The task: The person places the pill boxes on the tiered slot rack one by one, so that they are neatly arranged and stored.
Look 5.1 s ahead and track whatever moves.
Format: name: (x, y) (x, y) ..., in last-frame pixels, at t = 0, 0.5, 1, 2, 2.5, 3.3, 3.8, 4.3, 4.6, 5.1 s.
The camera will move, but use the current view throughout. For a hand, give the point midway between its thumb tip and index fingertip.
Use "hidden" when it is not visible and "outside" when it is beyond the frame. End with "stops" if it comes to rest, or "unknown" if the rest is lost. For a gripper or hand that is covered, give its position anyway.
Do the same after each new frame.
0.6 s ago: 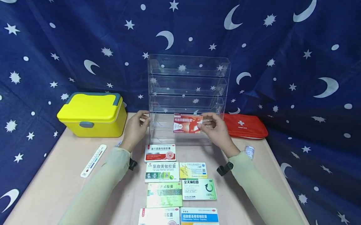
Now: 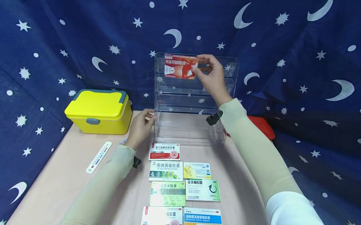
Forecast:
red-orange pill box: (181, 67) (179, 54) (172, 61) stops
yellow and white pill box: (197, 171) (197, 171) (197, 171) (197, 171) (197, 171) (197, 170) (199, 163) (200, 165) (200, 166) (213, 113)
right hand: (199, 61) (195, 48) (188, 53) (209, 108) (212, 160) (208, 169) (211, 163) (213, 166) (214, 167) (231, 111)

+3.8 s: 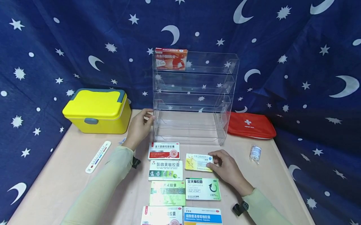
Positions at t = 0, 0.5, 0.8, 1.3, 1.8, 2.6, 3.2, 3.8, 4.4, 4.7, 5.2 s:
yellow and white pill box: (199, 162) (200, 165) (200, 165) (212, 111) (212, 55) (213, 59) stops
right hand: (211, 162) (214, 165) (214, 166) (231, 109) (231, 48) (231, 50) (235, 49) (221, 143) (220, 183) stops

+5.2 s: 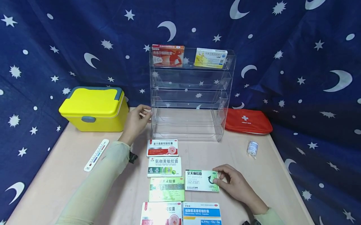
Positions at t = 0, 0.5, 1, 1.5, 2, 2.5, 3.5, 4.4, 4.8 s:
white and green pill box with circular arrow logo: (202, 181) (201, 172) (202, 175) (197, 123) (179, 67) (169, 75) (170, 78) stops
right hand: (217, 177) (217, 169) (220, 175) (215, 121) (197, 63) (185, 68) (186, 71) (218, 179) (217, 205)

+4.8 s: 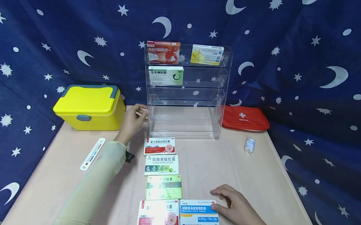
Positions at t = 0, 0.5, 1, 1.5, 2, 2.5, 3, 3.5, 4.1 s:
blue and white pill box: (199, 213) (200, 213) (205, 206) (208, 206) (207, 185) (206, 184) (209, 181) (214, 107) (207, 62)
right hand: (214, 202) (213, 204) (217, 191) (222, 190) (224, 176) (226, 182) (229, 181) (235, 103) (228, 53)

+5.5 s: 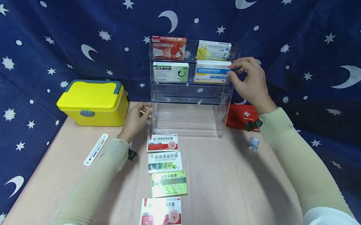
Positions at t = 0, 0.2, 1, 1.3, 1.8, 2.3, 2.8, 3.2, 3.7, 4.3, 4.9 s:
red and white pill box: (161, 212) (161, 212) (161, 212) (161, 212) (161, 215) (161, 216) (160, 218) (160, 218) (173, 119) (170, 85) (170, 90)
right hand: (233, 70) (221, 101) (186, 206) (184, 209) (182, 214) (179, 214) (180, 215) (182, 214) (196, 119) (187, 80) (187, 86)

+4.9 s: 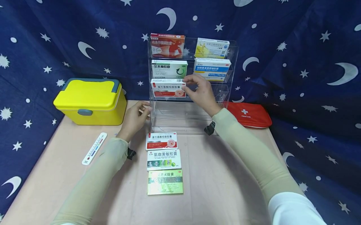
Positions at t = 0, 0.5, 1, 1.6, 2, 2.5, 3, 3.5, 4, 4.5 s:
shiny lime green pill box: (165, 182) (165, 182) (165, 182) (165, 182) (165, 183) (165, 184) (165, 183) (165, 180) (165, 182) (191, 122)
right hand: (186, 84) (191, 121) (184, 178) (184, 184) (183, 178) (181, 180) (181, 179) (183, 178) (184, 181) (212, 120)

